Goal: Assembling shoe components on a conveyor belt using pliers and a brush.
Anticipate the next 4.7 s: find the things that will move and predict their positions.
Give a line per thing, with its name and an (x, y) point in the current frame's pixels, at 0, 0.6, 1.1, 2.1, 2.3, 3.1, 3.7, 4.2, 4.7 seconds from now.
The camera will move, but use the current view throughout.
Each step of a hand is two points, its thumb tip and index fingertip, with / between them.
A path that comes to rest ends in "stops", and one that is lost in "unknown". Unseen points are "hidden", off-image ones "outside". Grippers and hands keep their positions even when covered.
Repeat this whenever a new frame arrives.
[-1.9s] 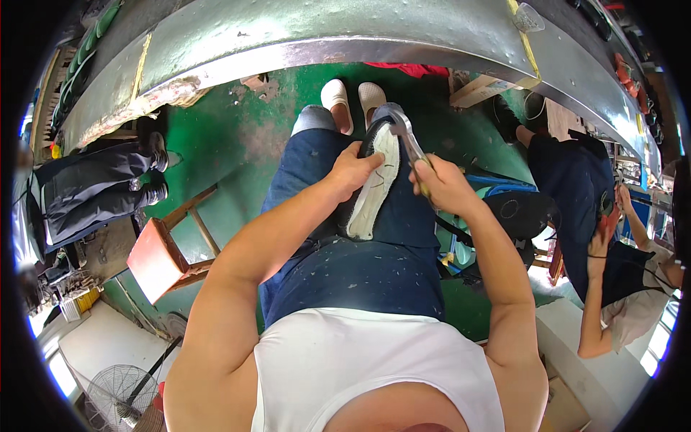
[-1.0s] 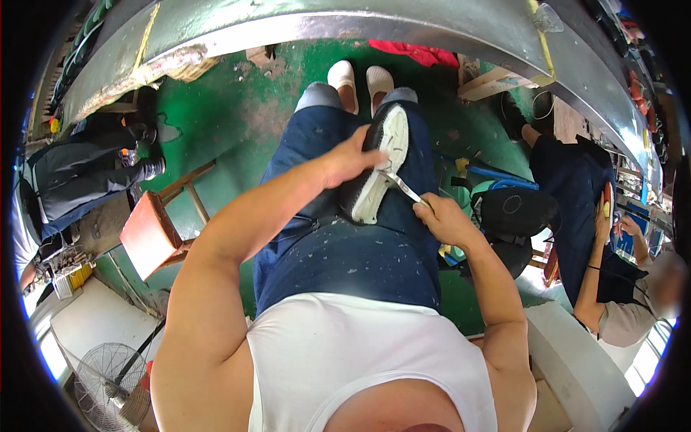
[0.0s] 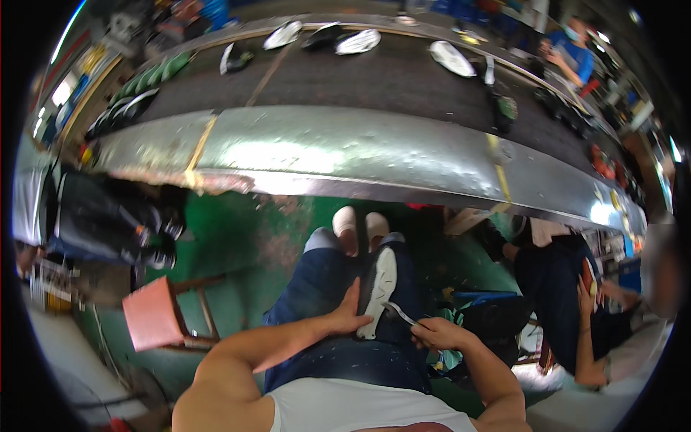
metal lasting pliers: (402, 315) (395, 299) (376, 328) (389, 328) stops
black shoe on green last: (377, 292) (358, 263) (349, 217) (368, 214) (371, 214) (368, 217) (370, 217) (440, 149) (463, 93)
left hand: (371, 320)/(355, 278) (357, 250)/(366, 244) (326, 204)/(364, 215) (338, 201)/(372, 211) (343, 194)/(378, 203) (361, 252)/(371, 207) (350, 228)/(375, 215) (372, 249)/(378, 240) (346, 221)/(357, 212)
right hand: (412, 329)/(416, 341) (406, 311)/(399, 323) (391, 347)/(396, 334) (406, 243)/(394, 257) (400, 253)/(395, 239) (379, 270)/(382, 254) (368, 281)/(400, 225) (463, 147)/(450, 137) (427, 126)/(429, 123)

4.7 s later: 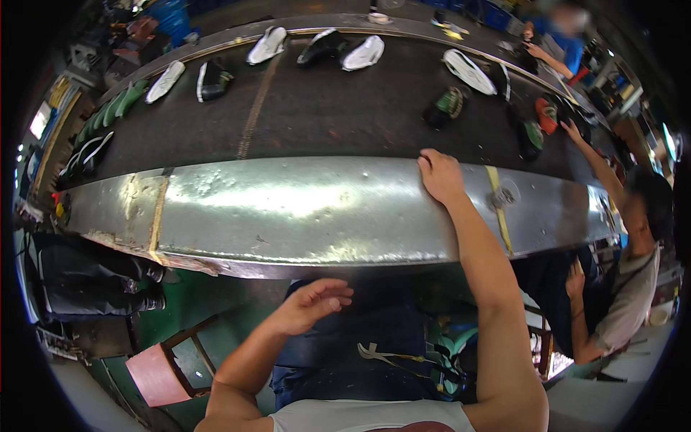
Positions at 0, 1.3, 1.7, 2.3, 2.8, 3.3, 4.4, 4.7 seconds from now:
metal lasting pliers: (389, 357) (389, 357) (389, 357) (389, 357) (389, 357) (389, 357) (326, 274) (280, 271)
black shoe on green last: (268, 45) (277, 69) (251, 106) (357, 346) (369, 381) (363, 379) (330, 380) (309, 369)
left hand: (334, 300)/(345, 283) (273, 75)/(269, 85) (240, 135)/(240, 129) (313, 347)/(307, 307) (335, 382)/(340, 343) (355, 364)/(340, 320) (312, 327)/(313, 308) (287, 315)/(280, 305)
right hand: (421, 159)/(424, 154) (422, 172)/(424, 167) (410, 163)/(412, 161) (405, 294)/(406, 280) (352, 334)/(357, 333) (377, 343)/(381, 327) (336, 334)/(339, 316) (300, 314)/(296, 299)

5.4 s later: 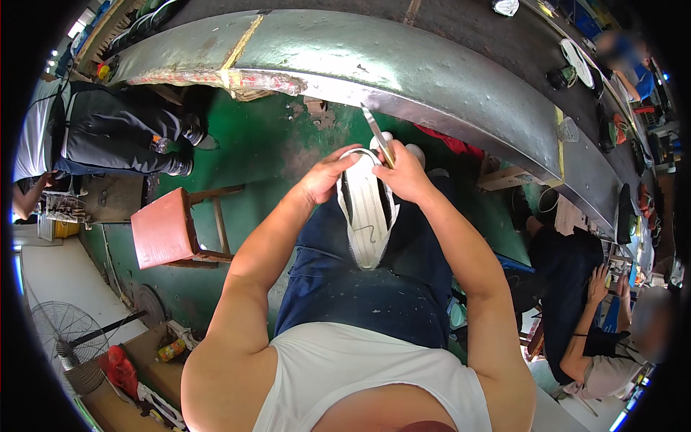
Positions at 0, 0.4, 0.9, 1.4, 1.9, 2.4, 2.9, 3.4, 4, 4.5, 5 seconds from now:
metal lasting pliers: (378, 136) (406, 231) (400, 210) (395, 201) (393, 168) (408, 218) (433, 223) (408, 246) (417, 230) (428, 234) (433, 206)
black shoe on green last: (366, 210) (376, 219) (377, 223) (375, 215) (375, 217) (378, 214) (401, 225) (411, 231) (411, 226) stops
left hand: (358, 158)/(356, 140) (374, 195)/(379, 164) (373, 191)/(380, 166) (370, 171)/(373, 160) (369, 179)/(372, 159) (357, 210)/(358, 200) (385, 240)/(399, 206) (386, 252)/(389, 214) (393, 220)/(391, 205) (401, 227)/(411, 201) (405, 228)/(418, 206)
right hand: (377, 167)/(382, 157) (411, 257)/(405, 244) (407, 234)/(408, 226) (408, 228)/(414, 225) (394, 195)/(402, 198) (392, 230)/(402, 227) (423, 252)/(433, 242) (434, 266)/(437, 246) (440, 251)/(442, 227) (442, 252)/(444, 240) (440, 217)/(447, 218)

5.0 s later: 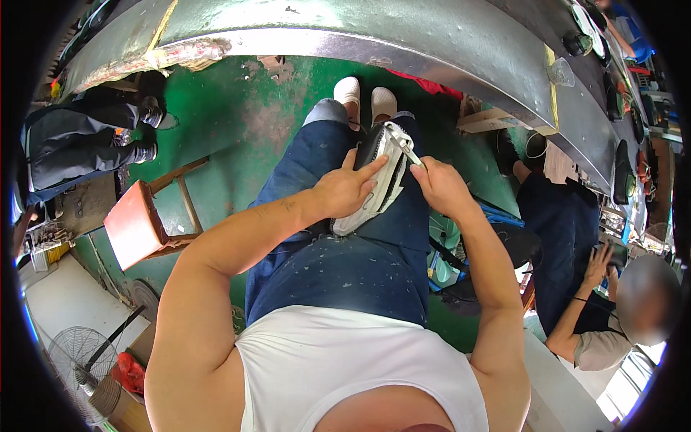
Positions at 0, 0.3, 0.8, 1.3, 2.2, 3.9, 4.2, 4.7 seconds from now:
metal lasting pliers: (408, 151) (394, 157) (383, 199) (398, 148) (426, 181) (391, 181) (411, 149) (396, 169)
black shoe on green last: (374, 178) (378, 179) (377, 181) (377, 181) (358, 168) (373, 174) stops
left hand: (372, 181)/(386, 155) (370, 189)/(377, 159) (358, 199)/(347, 168) (358, 210)/(350, 166) (389, 129)/(388, 107) (371, 160)/(382, 137) (376, 163)/(390, 147) (379, 166)/(369, 138)
right hand: (412, 167)/(421, 167) (406, 178)/(416, 180) (392, 210)/(402, 213) (402, 174)/(410, 170) (416, 197)/(418, 193) (387, 198)/(379, 202) (415, 166)/(408, 182) (405, 181)/(411, 187)

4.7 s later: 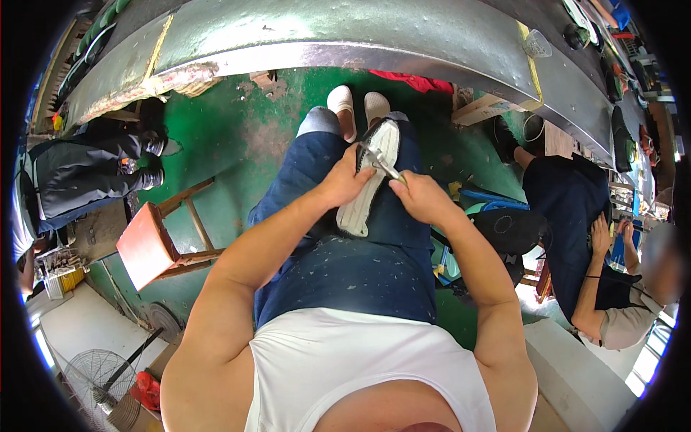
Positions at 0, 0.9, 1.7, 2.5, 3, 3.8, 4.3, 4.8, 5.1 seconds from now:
metal lasting pliers: (387, 167) (371, 206) (388, 227) (402, 174) (388, 143) (432, 14) outside outside outside
black shoe on green last: (368, 177) (365, 176) (374, 178) (372, 177) (369, 180) (292, 107) outside outside outside
left hand: (370, 167)/(359, 142) (370, 167)/(368, 161) (367, 197)/(355, 163) (365, 217)/(349, 161) (364, 215)/(350, 162) (288, 78)/(294, 70) outside outside outside
right hand: (396, 178)/(404, 183) (383, 222)/(394, 213) (398, 244)/(409, 235) (409, 198)/(409, 205) (396, 162)/(406, 176) (440, 34)/(453, 21) outside outside outside

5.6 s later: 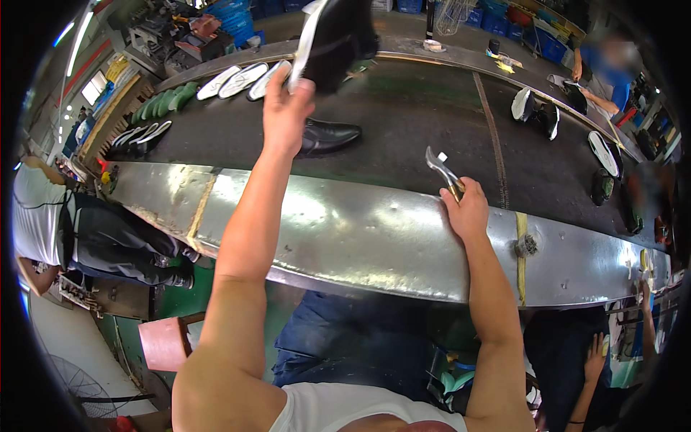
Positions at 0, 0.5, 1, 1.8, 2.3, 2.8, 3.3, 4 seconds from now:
metal lasting pliers: (445, 173) (446, 176) (440, 340) (363, 377) (375, 364) (380, 380) (386, 387) (383, 382)
black shoe on green last: (333, 41) (324, 350) (343, 370) (325, 391) (338, 389) (340, 387) (342, 419) (352, 404)
left hand: (304, 86)/(309, 74) (311, 368)/(320, 319) (377, 363)/(375, 335) (333, 354)/(339, 325) (352, 350)/(359, 330) (353, 347)/(358, 326) (346, 420)/(350, 391) (350, 374)/(358, 357)
right hand: (444, 192)/(461, 181) (445, 195)/(462, 181) (427, 362)/(431, 352) (358, 397)/(357, 387) (374, 384)/(379, 375) (381, 400)/(383, 391) (367, 405)/(369, 386) (357, 416)/(383, 377)

